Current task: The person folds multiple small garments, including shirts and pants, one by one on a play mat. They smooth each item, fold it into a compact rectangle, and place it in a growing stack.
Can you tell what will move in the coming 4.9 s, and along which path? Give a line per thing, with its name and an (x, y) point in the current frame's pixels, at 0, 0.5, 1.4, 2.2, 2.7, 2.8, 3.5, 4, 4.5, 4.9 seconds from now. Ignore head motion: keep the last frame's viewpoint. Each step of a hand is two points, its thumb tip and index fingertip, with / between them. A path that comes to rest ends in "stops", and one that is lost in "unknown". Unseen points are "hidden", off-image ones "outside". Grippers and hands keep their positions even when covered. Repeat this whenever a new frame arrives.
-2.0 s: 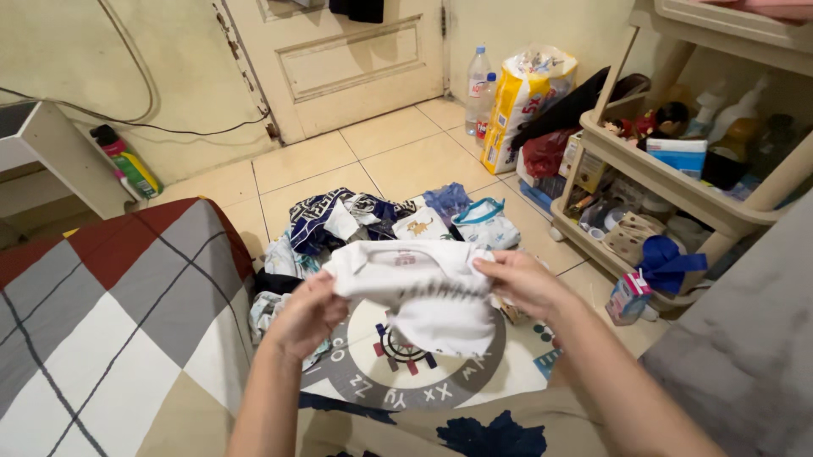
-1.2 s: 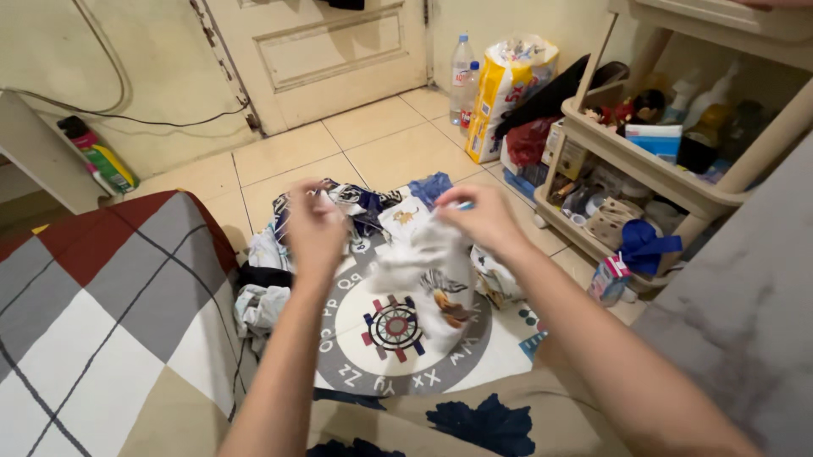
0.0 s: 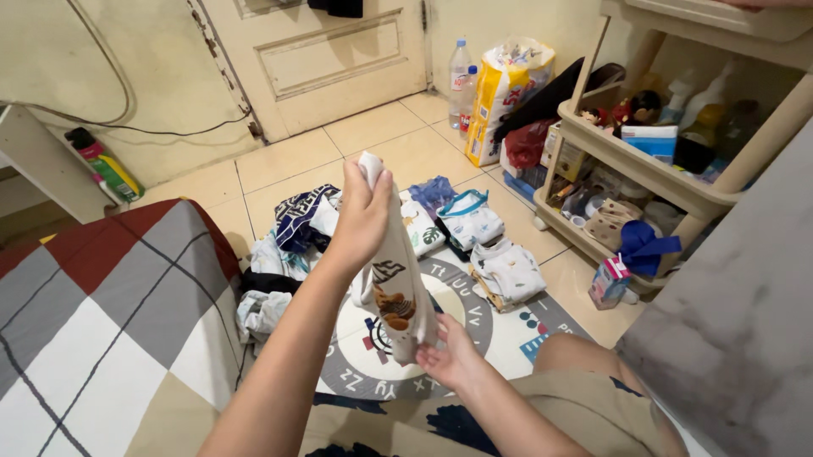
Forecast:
white Los Angeles teddy bear onesie: (394, 273) (382, 260) (375, 283) (364, 200) (397, 228) (402, 242) (399, 252) (396, 283) (403, 328) (407, 327)
left hand: (388, 173)/(377, 165) (379, 187)/(382, 158) (373, 179)/(365, 183) (239, 165)/(238, 157) (263, 202)/(258, 193) (272, 205)/(264, 193) (292, 219)/(284, 201) (300, 321)/(307, 323) (341, 348)/(337, 345) (348, 342)/(341, 331)
right hand: (439, 318)/(431, 331) (429, 279)/(417, 289) (396, 300)/(383, 300) (462, 129)/(457, 122) (483, 173)/(484, 164) (492, 179)/(493, 169) (471, 202)/(474, 191) (468, 306)/(462, 303) (468, 346)/(468, 345) (465, 325)/(469, 320)

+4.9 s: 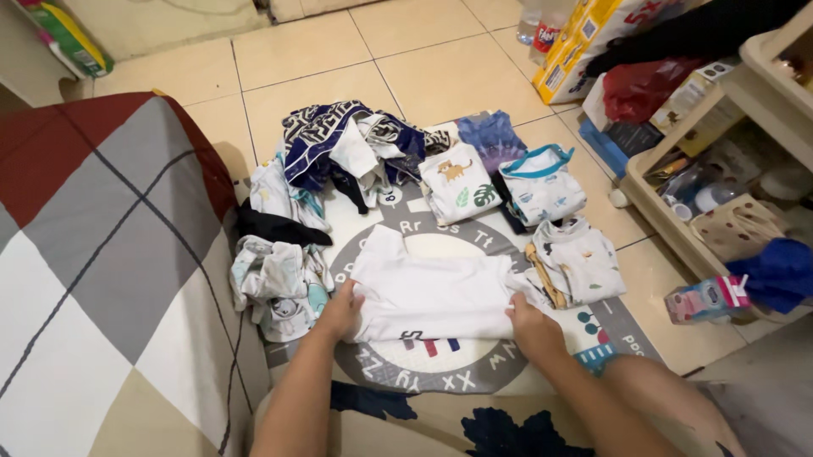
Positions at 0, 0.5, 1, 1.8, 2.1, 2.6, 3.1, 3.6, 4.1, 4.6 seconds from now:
white Los Angeles teddy bear onesie: (436, 297) (440, 296) (445, 301) (434, 300) (429, 299) (433, 310) (439, 308) (424, 306) (411, 310) (397, 297)
left hand: (363, 301)/(355, 285) (378, 338)/(361, 299) (379, 333)/(359, 305) (371, 265)/(355, 251) (365, 270)/(363, 268) (347, 300)/(348, 294) (357, 294)/(346, 281) (397, 282)/(411, 299) (384, 294)/(374, 275) (379, 265)/(412, 300)
right hand: (509, 311)/(514, 305) (370, 319)/(372, 311) (395, 274)/(394, 263) (498, 272)/(493, 260) (506, 277)/(504, 274) (519, 305)/(519, 291) (502, 309)/(520, 291) (445, 323)/(457, 298) (441, 312)/(463, 296) (417, 289)/(428, 293)

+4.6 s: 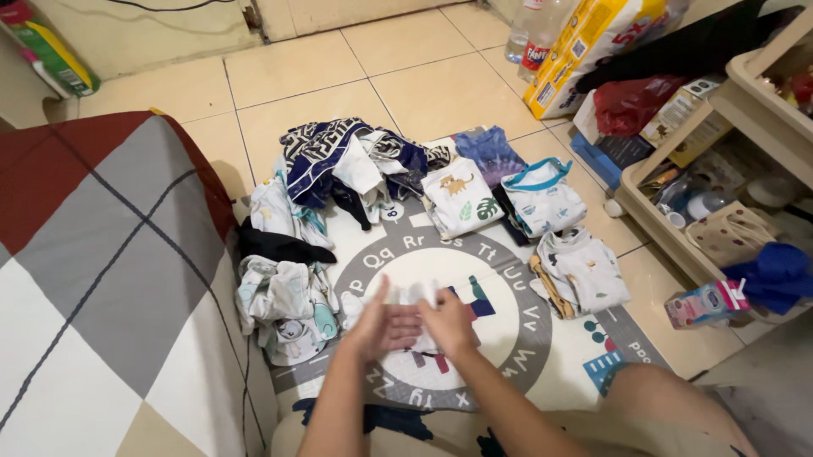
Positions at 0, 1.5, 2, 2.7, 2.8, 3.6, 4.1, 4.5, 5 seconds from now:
white Los Angeles teddy bear onesie: (406, 311) (491, 226) (659, 204) (606, 275) (591, 272) (615, 281) stops
white shirt with teal and orange animal print: (285, 305) (285, 305) (285, 305) (285, 305) (285, 305) (285, 305) (348, 283) (503, 304) (519, 305)
left hand: (384, 278)/(417, 313) (418, 165)/(443, 170) (563, 155)/(564, 161) (555, 247)/(531, 246) (544, 253)/(516, 252) (333, 277)/(317, 248) (360, 257)/(348, 260) (451, 196)/(440, 207) (445, 156)/(429, 142)
right hand: (422, 302)/(433, 305) (478, 184)/(463, 192) (623, 169)/(606, 170) (600, 247)/(601, 247) (599, 254)/(606, 245) (553, 259)/(560, 228) (474, 291)/(470, 259) (480, 277)/(496, 203) (550, 222)/(537, 206)

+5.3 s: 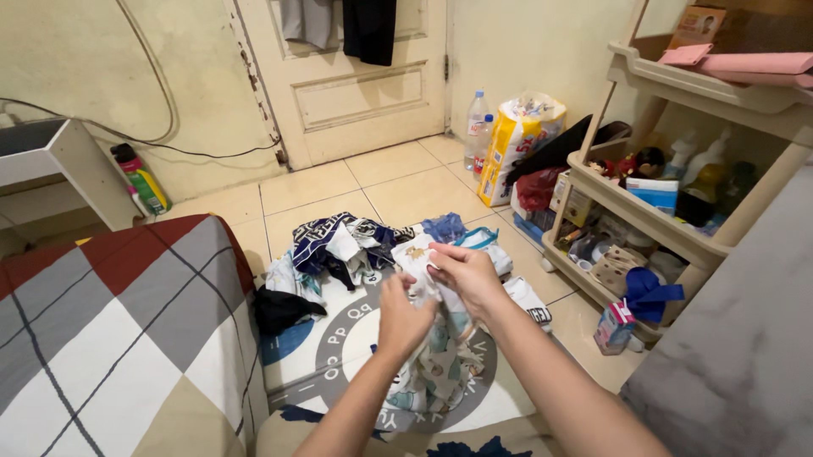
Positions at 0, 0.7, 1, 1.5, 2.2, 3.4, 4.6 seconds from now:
white shirt with teal and orange animal print: (438, 349) (438, 335) (454, 298) (433, 307) (461, 301) (442, 328) (436, 299)
left hand: (430, 296)/(409, 278) (454, 250)/(457, 242) (523, 300)/(524, 305) (393, 244)/(404, 256) (449, 304)/(442, 293) (431, 279)/(425, 276) (423, 196)/(433, 193)
right hand: (436, 253)/(431, 246) (459, 272)/(453, 265) (455, 253)/(436, 249) (448, 283)/(428, 283) (455, 215)/(446, 224) (419, 299)/(403, 298) (475, 296)/(449, 298)

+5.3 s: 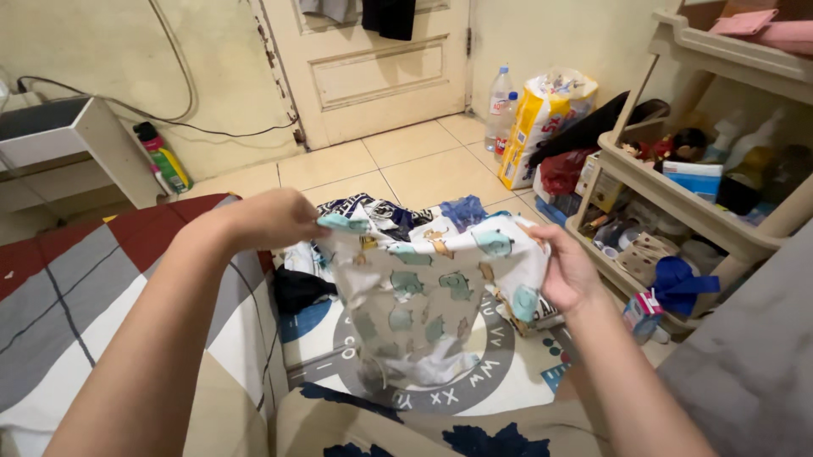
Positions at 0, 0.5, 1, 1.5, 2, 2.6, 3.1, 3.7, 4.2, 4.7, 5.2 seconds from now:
white shirt with teal and orange animal print: (419, 292) (405, 281) (403, 252) (424, 304) (450, 413) (428, 411) (428, 408) (441, 341) (418, 291) (408, 259) (462, 246)
left hand: (329, 238)/(307, 244) (320, 223)/(310, 208) (302, 218)/(289, 216) (281, 268)/(276, 264) (374, 384)/(375, 386) (366, 381)/(364, 375) (365, 360)/(363, 354) (422, 268)/(427, 274) (408, 154)/(418, 157) (292, 155)/(292, 153) (282, 209)/(295, 190)
right hand: (535, 229)/(511, 229) (466, 258)/(472, 198) (510, 227)/(504, 219) (580, 266)/(592, 257) (484, 363)/(486, 351) (465, 304)/(465, 306) (613, 263)/(606, 246) (483, 303)/(474, 292) (417, 292)/(400, 301) (541, 185)/(548, 185) (597, 181)/(612, 175)

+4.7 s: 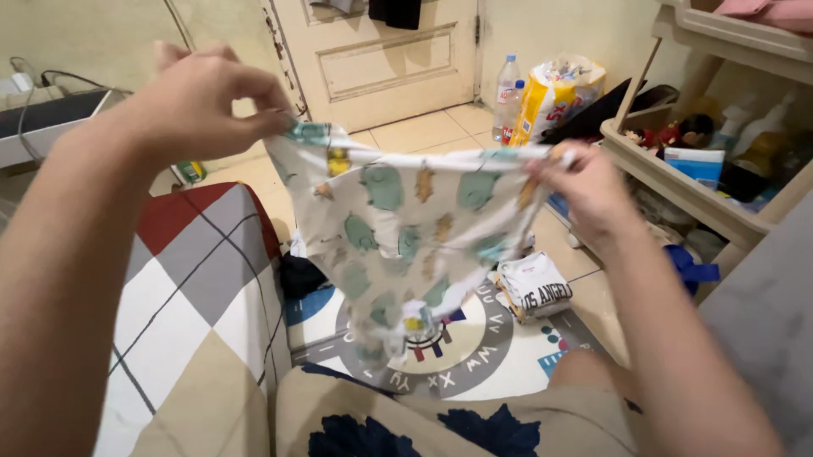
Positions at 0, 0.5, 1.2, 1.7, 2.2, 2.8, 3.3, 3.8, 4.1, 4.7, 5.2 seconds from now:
white shirt with teal and orange animal print: (400, 235) (451, 222) (425, 336) (420, 342) (418, 333) (423, 336) (417, 318) stops
small white garment with pastel print: (306, 242) (306, 242) (306, 242) (306, 242) (306, 242) (306, 242) (306, 242) (306, 242) (310, 235) (312, 226) (362, 182)
left hand: (284, 127)/(286, 127) (276, 180)/(289, 163) (381, 328)/(390, 320) (407, 381)/(412, 372) (392, 345)/(381, 326) (425, 420)/(413, 414) (427, 382)/(419, 356) (321, 251)/(305, 236) (314, 251)/(302, 237) (319, 254)/(316, 250) (373, 221)/(367, 211)
right hand: (532, 164)/(539, 165) (584, 159)/(599, 153) (467, 306)/(463, 300) (462, 395)/(474, 385) (471, 328)/(482, 323) (514, 349)/(506, 344) (444, 331)/(444, 305) (454, 329)/(454, 313) (418, 297)/(415, 291) (357, 281)/(352, 280) (385, 190)/(381, 191)

